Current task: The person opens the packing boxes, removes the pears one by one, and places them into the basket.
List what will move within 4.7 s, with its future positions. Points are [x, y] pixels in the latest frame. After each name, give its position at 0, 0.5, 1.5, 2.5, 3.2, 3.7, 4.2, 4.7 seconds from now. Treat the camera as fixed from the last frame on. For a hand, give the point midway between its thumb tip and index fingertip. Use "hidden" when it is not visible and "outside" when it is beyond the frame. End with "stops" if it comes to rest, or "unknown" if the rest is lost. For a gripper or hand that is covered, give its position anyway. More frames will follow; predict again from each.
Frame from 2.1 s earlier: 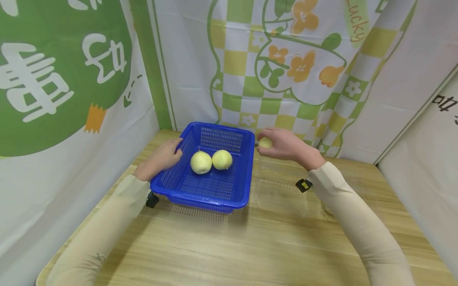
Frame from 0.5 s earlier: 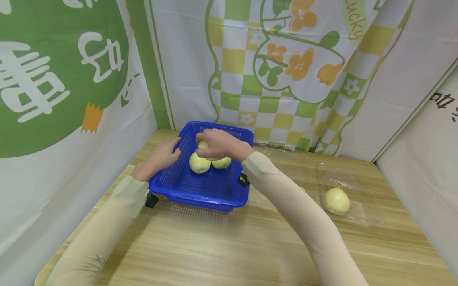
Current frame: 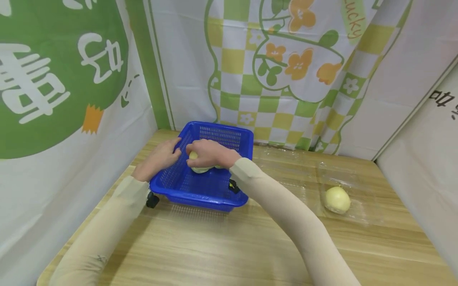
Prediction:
pale yellow pear: [197, 159] [193, 175] [193, 184] [189, 182] stops
right hand: [183, 160] [176, 175] [173, 183] [195, 168] [214, 161] [233, 162] [244, 161] [266, 161]

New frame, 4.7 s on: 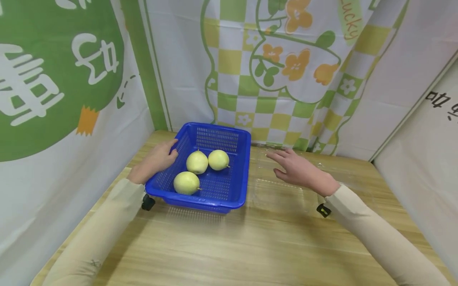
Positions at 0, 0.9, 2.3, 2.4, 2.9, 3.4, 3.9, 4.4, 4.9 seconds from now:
pale yellow pear: [335, 200] [335, 200] [332, 201] [332, 201] [334, 204] [336, 204] [340, 202] [339, 187] [313, 168]
right hand: [263, 162] [304, 174] [314, 196] [314, 196] [312, 196] [313, 196] [317, 195] [314, 180] [289, 164]

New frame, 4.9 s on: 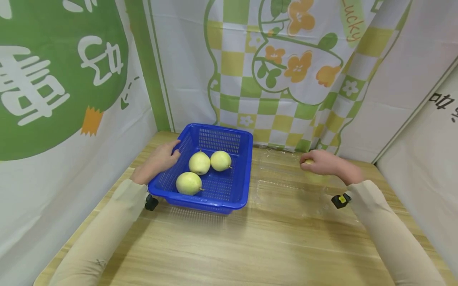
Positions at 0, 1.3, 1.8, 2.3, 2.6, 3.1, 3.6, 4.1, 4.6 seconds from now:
pale yellow pear: [315, 169] hidden [249, 155] [231, 158] [223, 162] [216, 168] [215, 177] [216, 182] [217, 181]
right hand: [291, 165] [245, 152] [228, 151] [210, 155] [206, 160] [199, 166] [198, 175] [201, 178] unknown

